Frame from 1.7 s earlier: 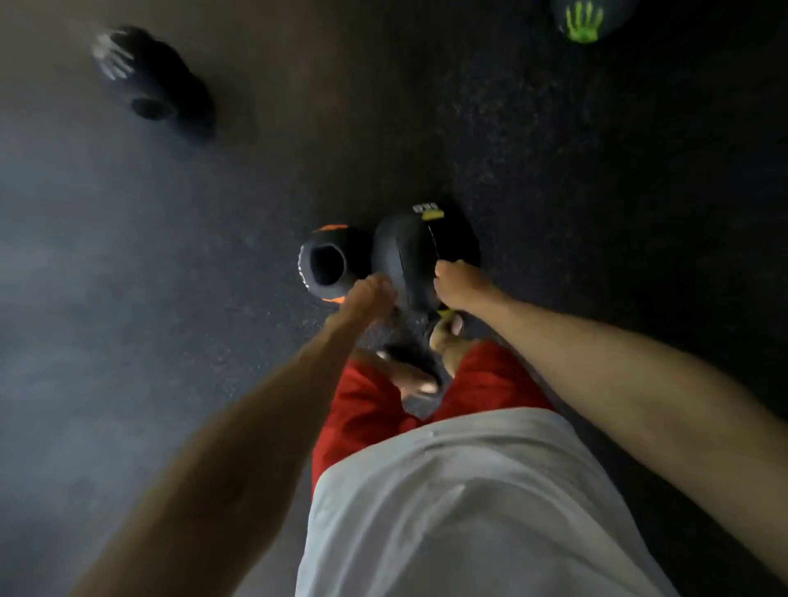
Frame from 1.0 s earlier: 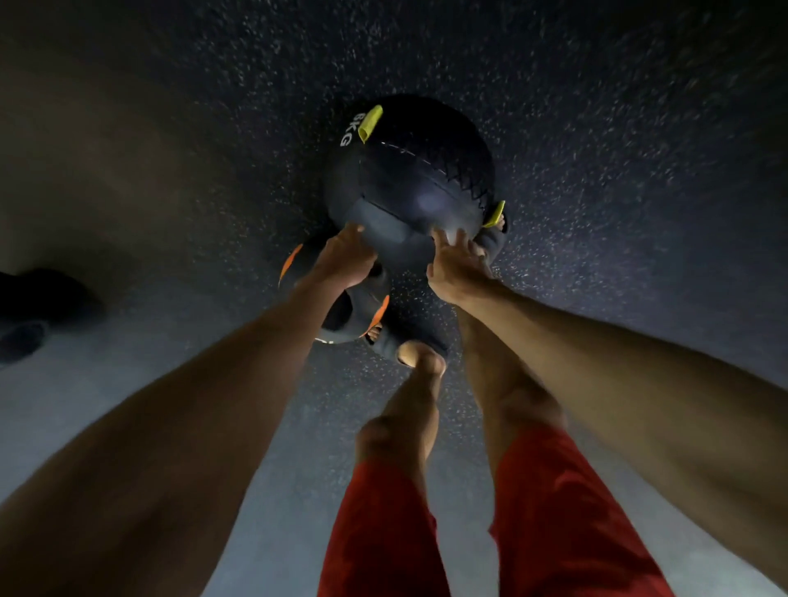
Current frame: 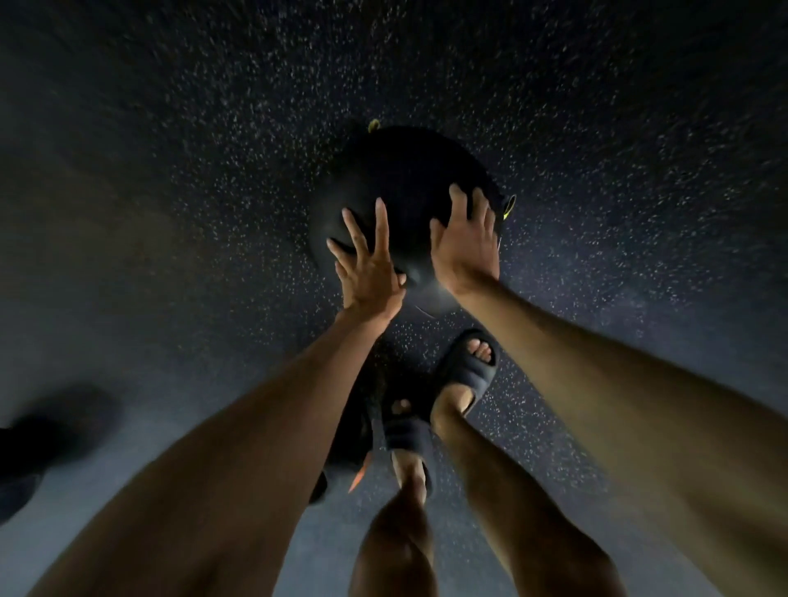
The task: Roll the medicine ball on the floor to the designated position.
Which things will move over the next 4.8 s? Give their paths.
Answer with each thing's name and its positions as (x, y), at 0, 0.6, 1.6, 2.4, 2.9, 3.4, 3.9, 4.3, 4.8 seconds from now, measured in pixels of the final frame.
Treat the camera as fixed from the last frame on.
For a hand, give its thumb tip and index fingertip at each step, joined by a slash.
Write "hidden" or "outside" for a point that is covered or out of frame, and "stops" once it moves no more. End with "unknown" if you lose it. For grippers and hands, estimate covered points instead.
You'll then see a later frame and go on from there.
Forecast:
large black wall ball with yellow tabs: (406, 219) (406, 127) outside outside outside outside outside outside outside
left hand: (408, 274)/(374, 204) (406, 77)/(384, 45) outside outside outside outside outside outside outside
right hand: (435, 221)/(456, 185) (420, 141)/(480, 74) outside outside outside outside outside outside outside

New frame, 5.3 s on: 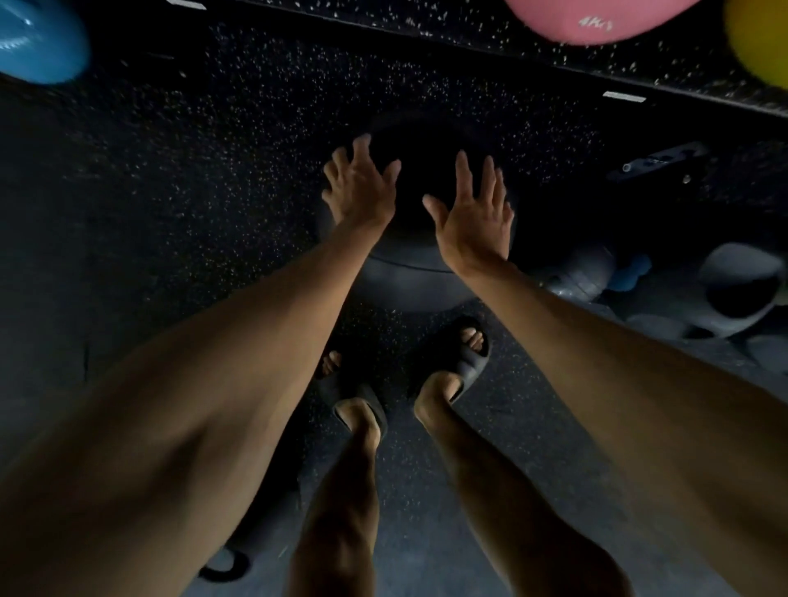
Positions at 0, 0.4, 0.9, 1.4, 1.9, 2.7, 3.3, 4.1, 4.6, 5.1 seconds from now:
large black wall ball with yellow tabs: (416, 212) (411, 222) (418, 241) stops
left hand: (396, 164)/(363, 134) (382, 332)/(351, 305) outside/(327, 582) outside outside outside outside outside outside outside
right hand: (432, 195)/(467, 155) (424, 305)/(426, 263) (392, 580)/(396, 543) outside outside outside outside outside outside outside

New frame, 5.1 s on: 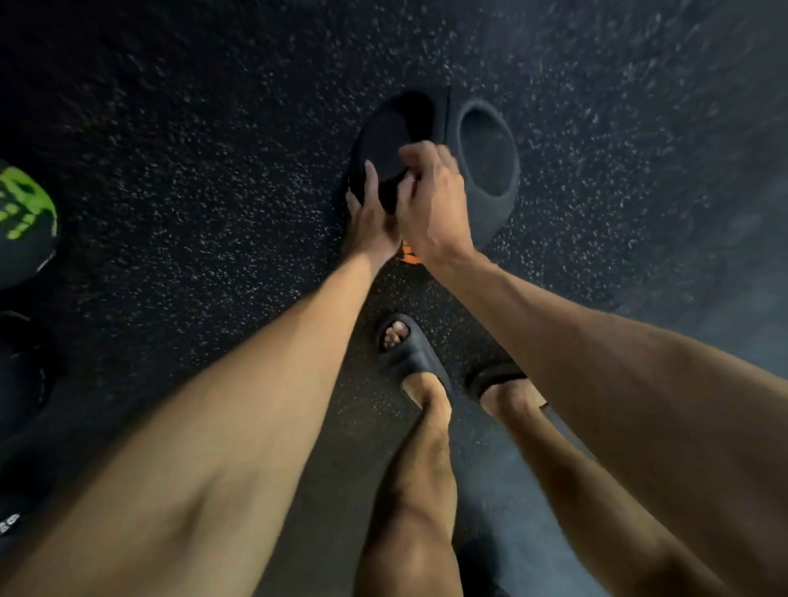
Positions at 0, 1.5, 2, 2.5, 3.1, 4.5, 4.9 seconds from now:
10 kg medicine ball with orange handprints: (433, 175) (195, 109) (57, 70) outside outside outside outside
left hand: (409, 185)/(373, 163) (125, 104)/(108, 134) (17, 52)/outside outside outside outside outside
right hand: (406, 173)/(400, 154) (183, 84)/(171, 1) outside outside outside outside outside

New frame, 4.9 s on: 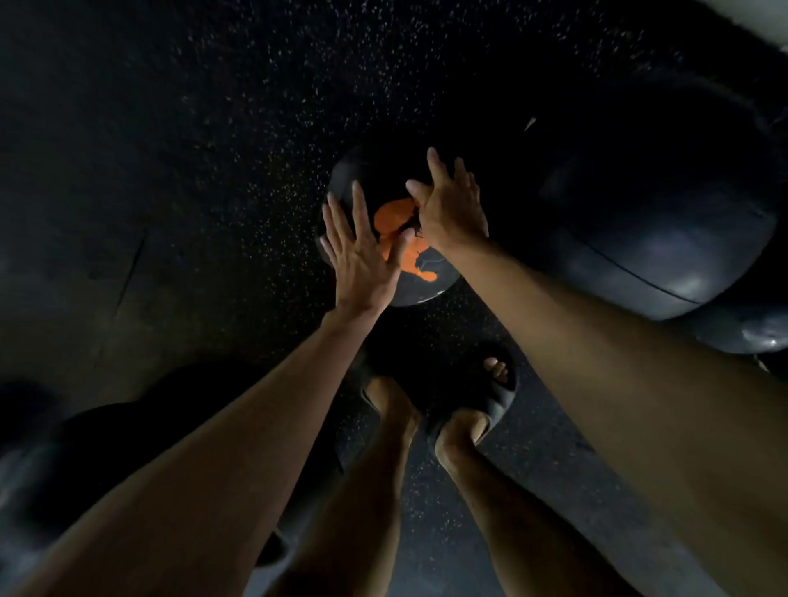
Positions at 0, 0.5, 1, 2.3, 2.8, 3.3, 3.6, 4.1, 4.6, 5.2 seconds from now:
10 kg medicine ball with orange handprints: (394, 224) (417, 154) (440, 120) (465, 140) stops
5 kg medicine ball with green handprints: (286, 495) (286, 495) (286, 495) (286, 495) (277, 465) (282, 412) (288, 333) (305, 267) (328, 280) (291, 211)
left hand: (414, 224)/(358, 183) (382, 96)/(355, 65) (449, 121)/(427, 73) (214, 549)/(217, 532) (233, 567)/(221, 531) (199, 489)/(202, 456) (249, 446)/(204, 402) (226, 330)/(194, 301) (230, 325)/(200, 312) (163, 232)/(120, 195)
right hand: (416, 182)/(433, 148) (442, 134)/(469, 96) (475, 127)/(498, 65) (278, 551)/(284, 514) (253, 560)/(264, 508) (240, 451)/(281, 417) (246, 382)/(270, 336) (260, 317)/(298, 264) (242, 311)/(308, 264) (134, 168)/(168, 119)

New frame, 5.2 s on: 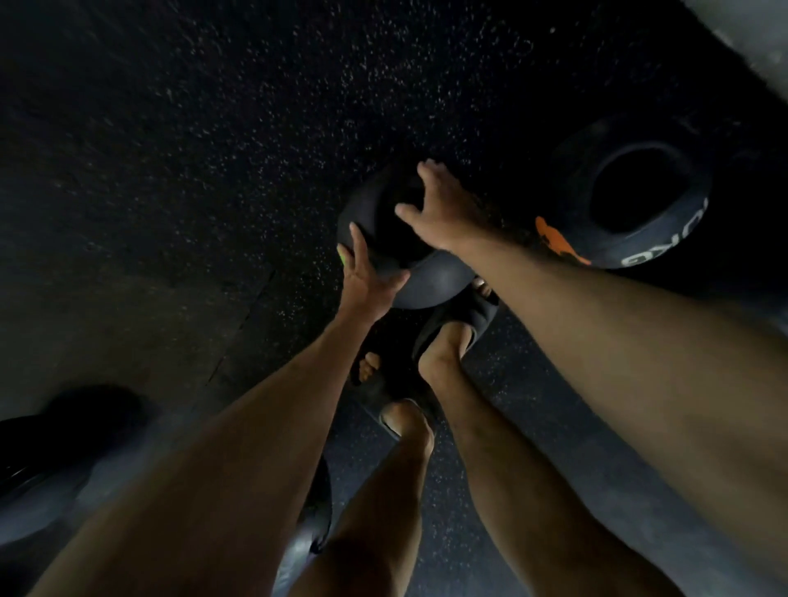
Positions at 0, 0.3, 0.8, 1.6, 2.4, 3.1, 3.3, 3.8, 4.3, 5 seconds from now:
5 kg medicine ball with green handprints: (412, 235) (411, 220) (465, 148) (520, 76) (533, 70) stops
black 2 kg wall ball with purple tab: (271, 523) (271, 523) (271, 523) (271, 523) (271, 523) (239, 507) (232, 475) (209, 389) (239, 333) (265, 237)
left hand: (405, 267)/(351, 225) (408, 232)/(353, 195) (466, 99)/(444, 79) (552, 64)/(549, 11) (316, 455)/(310, 433) outside/(188, 596) (211, 595)/(163, 564) (173, 467)/(119, 430) (164, 381)/(187, 336) (179, 305)/(198, 243)
right hand: (396, 207)/(424, 163) (398, 236)/(439, 188) (461, 179)/(525, 135) (563, 94)/(605, 51) (347, 424)/(348, 404) outside/(230, 544) (200, 528)/(218, 457) (212, 457)/(207, 404) (205, 435)/(224, 370) (219, 281)/(241, 239)

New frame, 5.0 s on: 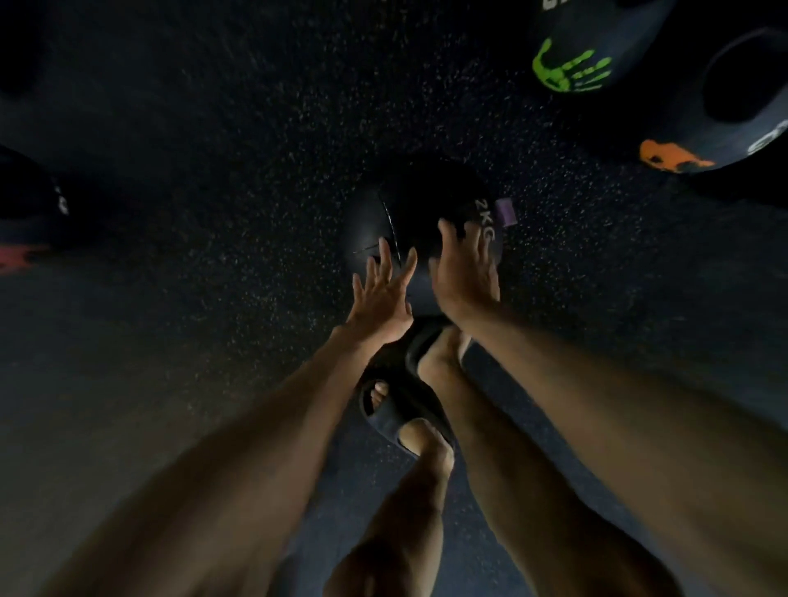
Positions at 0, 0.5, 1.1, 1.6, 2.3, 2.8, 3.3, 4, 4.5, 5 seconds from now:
black 2 kg wall ball with purple tab: (422, 234) (426, 161) (438, 89) (461, 16) (463, 18) (463, 18) hidden hidden hidden hidden
left hand: (403, 296)/(408, 239) (397, 182)/(396, 129) (428, 58)/(419, 3) (435, 15)/outside (364, 47)/(360, 53) (289, 400)/(285, 396) outside outside outside outside
right hand: (433, 263)/(443, 224) (428, 200)/(454, 141) (454, 112)/(470, 68) outside (389, 53)/(393, 54) (321, 303)/(321, 297) outside/(252, 568) outside outside outside

